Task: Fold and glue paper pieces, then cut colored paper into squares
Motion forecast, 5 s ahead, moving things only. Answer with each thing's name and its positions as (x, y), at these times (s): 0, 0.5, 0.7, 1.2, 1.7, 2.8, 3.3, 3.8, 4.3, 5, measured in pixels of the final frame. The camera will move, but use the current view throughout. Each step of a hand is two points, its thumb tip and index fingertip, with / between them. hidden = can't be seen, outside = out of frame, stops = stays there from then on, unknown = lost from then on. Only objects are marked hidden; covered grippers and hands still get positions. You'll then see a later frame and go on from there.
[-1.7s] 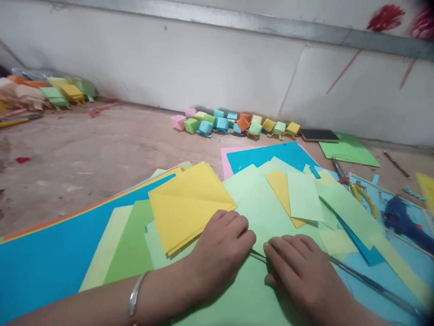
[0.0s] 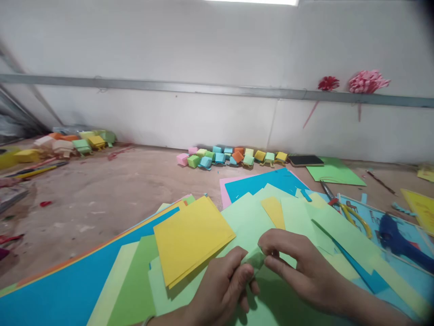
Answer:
light green folded paper: (254, 260) (255, 263) (255, 264) (256, 264) (255, 270) (250, 293) (257, 294) (254, 283) (253, 231) (251, 249)
left hand: (254, 260)/(252, 281) (254, 269)/(252, 278) (258, 270)/(253, 263) (249, 259)/(243, 278) (256, 264)/(249, 275) (252, 267)/(251, 274) (257, 269)/(249, 276) (255, 269)/(251, 258) (246, 245)/(231, 217) (252, 248)/(253, 262)
right hand: (266, 255)/(272, 268) (268, 252)/(272, 272) (269, 250)/(275, 271) (269, 252)/(271, 260) (266, 262)/(260, 262) (254, 272)/(280, 289) (253, 269)/(267, 291) (258, 255)/(264, 272) (274, 231)/(273, 239) (275, 243)/(268, 242)

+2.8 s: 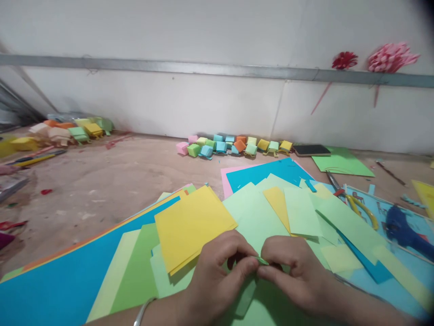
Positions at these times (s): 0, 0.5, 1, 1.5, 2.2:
light green folded paper: (252, 283) (259, 284) (256, 273) (256, 222) (254, 240)
left hand: (254, 258)/(253, 264) (259, 260)/(251, 266) (257, 259)/(253, 248) (248, 236)/(233, 208) (254, 239)/(255, 253)
right hand: (256, 263)/(283, 279) (255, 260)/(269, 280) (260, 246)/(266, 262) (278, 222)/(277, 231) (279, 235)/(272, 234)

